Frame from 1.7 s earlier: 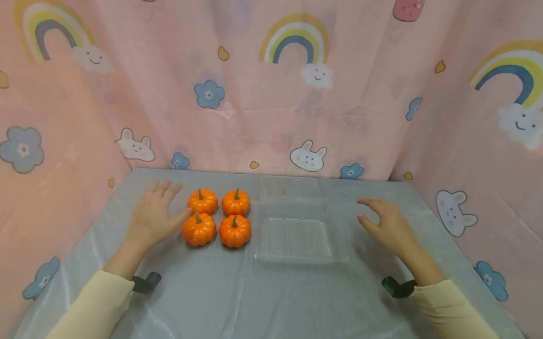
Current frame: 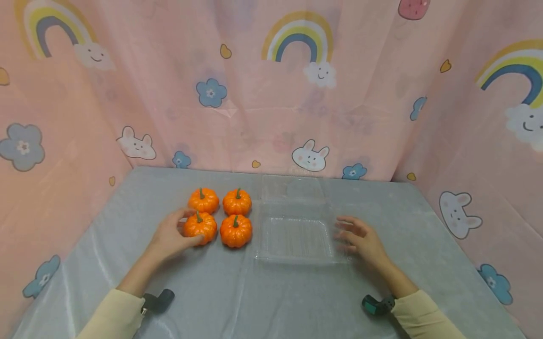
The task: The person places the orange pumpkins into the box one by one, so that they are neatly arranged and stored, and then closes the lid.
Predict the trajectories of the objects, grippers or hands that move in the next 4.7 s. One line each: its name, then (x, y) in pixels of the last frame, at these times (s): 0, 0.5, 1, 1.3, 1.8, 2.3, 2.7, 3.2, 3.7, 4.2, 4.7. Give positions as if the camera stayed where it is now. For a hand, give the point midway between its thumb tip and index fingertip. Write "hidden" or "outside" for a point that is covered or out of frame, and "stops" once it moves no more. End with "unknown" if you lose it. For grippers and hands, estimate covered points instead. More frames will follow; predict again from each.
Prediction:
small orange pumpkin: (200, 229) (200, 229) (195, 226) (196, 224) (204, 220) (225, 218) (248, 223) (273, 227) (295, 230) (309, 234) (315, 236)
left hand: (208, 223) (208, 224) (202, 219) (202, 218) (210, 215) (231, 213) (255, 220) (280, 223) (302, 225) (317, 230) (323, 232)

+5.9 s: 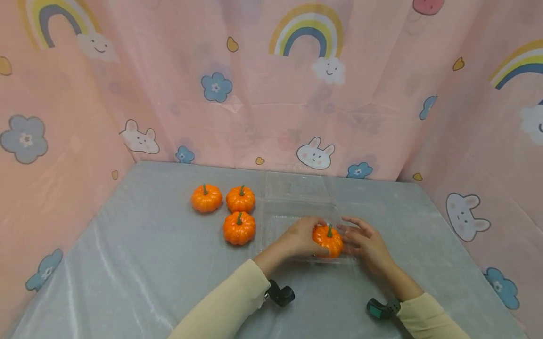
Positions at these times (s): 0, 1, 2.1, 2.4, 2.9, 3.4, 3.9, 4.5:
left hand: (334, 238) (333, 230) (322, 224) (309, 220) (284, 206) (264, 208) (254, 215) (250, 219)

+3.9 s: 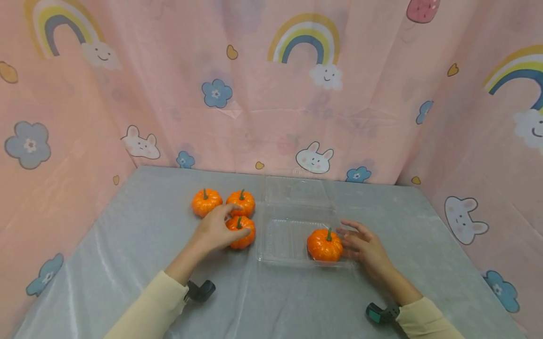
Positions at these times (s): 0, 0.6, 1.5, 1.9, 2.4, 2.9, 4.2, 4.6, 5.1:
small orange pumpkin: (241, 233) (241, 233) (241, 231) (242, 226) (244, 219) (261, 216) (288, 231) (292, 237) (292, 241)
left hand: (254, 219) (250, 223) (249, 224) (251, 218) (253, 212) (271, 211) (297, 225) (303, 233) (303, 236)

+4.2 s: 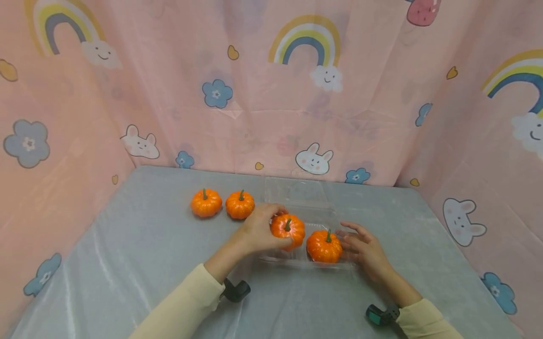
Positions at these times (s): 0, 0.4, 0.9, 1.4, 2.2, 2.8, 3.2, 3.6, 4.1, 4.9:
small orange pumpkin: (288, 232) (292, 238) (292, 242) stops
left hand: (297, 226) (303, 234) (303, 237) (303, 239) (302, 235) (302, 222) (292, 209) (281, 199) (269, 194) (250, 180)

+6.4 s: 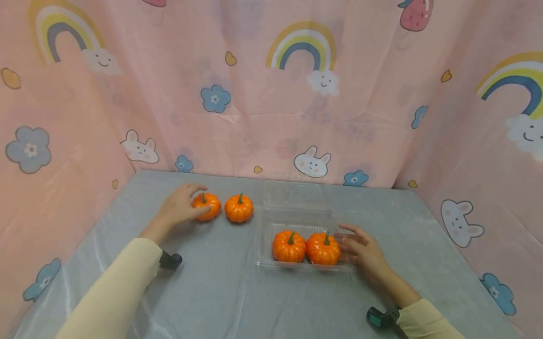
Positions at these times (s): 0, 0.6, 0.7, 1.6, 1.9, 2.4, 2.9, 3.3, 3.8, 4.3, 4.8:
small orange pumpkin: (206, 207) (206, 206) (206, 207) (203, 208) (204, 210) (206, 206) (221, 199) (240, 196) (268, 197) (291, 202) (309, 209)
left hand: (218, 198) (214, 200) (214, 200) (211, 201) (209, 201) (211, 196) (228, 189) (247, 186) (274, 190) (298, 196) (317, 204)

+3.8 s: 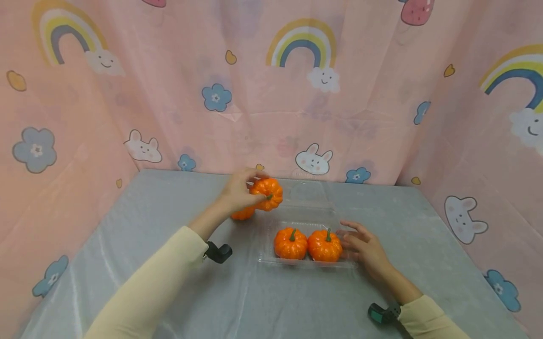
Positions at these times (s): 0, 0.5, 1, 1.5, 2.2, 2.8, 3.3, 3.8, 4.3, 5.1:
small orange pumpkin: (266, 194) (290, 199) (310, 207) (315, 213) (317, 214) (316, 214) (318, 216) stops
left hand: (275, 188) (299, 193) (319, 201) (326, 207) (327, 209) (325, 208) (326, 210) (327, 212) (326, 213) (311, 210)

